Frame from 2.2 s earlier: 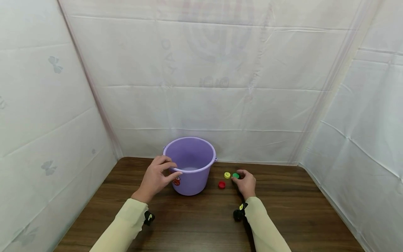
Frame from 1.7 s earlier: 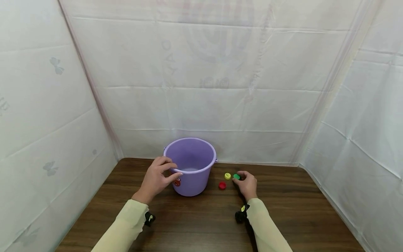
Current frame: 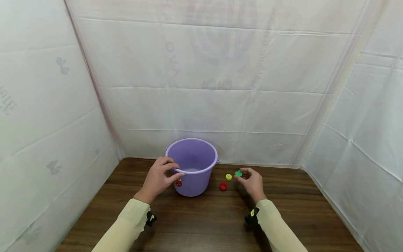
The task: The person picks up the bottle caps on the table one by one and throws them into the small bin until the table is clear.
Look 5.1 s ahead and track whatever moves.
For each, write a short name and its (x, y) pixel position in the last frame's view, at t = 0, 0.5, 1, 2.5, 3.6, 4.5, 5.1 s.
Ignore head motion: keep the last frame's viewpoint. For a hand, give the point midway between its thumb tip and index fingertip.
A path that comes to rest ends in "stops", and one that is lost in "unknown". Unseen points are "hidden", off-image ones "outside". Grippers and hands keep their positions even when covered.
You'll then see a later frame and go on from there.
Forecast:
green bottle cap: (238, 174) (237, 171) (234, 166) (221, 154) (205, 150) (202, 149) hidden
right hand: (232, 174) (230, 171) (227, 167) (214, 156) (198, 151) (195, 151) (195, 146)

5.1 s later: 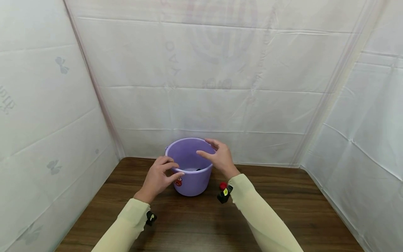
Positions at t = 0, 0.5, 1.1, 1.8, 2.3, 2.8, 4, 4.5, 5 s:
right hand: (195, 146) (198, 147) (206, 150) (213, 159) (216, 167) (217, 173) (217, 184) stops

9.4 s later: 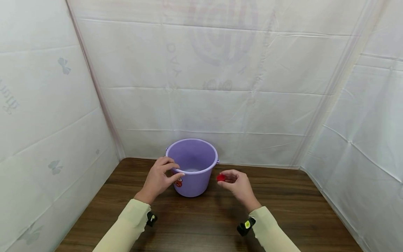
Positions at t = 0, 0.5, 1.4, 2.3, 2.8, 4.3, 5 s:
red bottle cap: (221, 178) (220, 174) (212, 157) (205, 151) hidden hidden hidden
right hand: (214, 179) (213, 175) (204, 159) (197, 153) (198, 147) (221, 156) (223, 164)

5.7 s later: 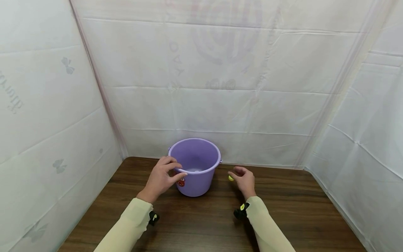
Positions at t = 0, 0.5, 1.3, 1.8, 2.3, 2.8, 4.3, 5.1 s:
yellow bottle cap: (231, 178) (231, 178) (232, 177) (231, 177) (231, 177) (231, 177) (239, 170) (238, 164)
right hand: (226, 171) (226, 174) (225, 176) (225, 177) (225, 177) (226, 177) (233, 170) (232, 164)

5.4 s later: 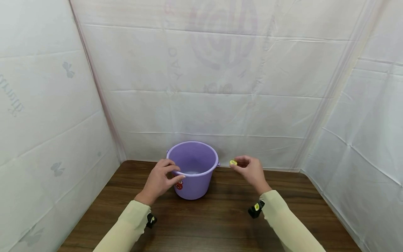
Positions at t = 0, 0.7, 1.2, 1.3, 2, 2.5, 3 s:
yellow bottle cap: (233, 162) (225, 157) (216, 153) (215, 152) (207, 153) (205, 152) hidden
right hand: (227, 164) (219, 159) (209, 154) (208, 154) (200, 154) (198, 153) (199, 149)

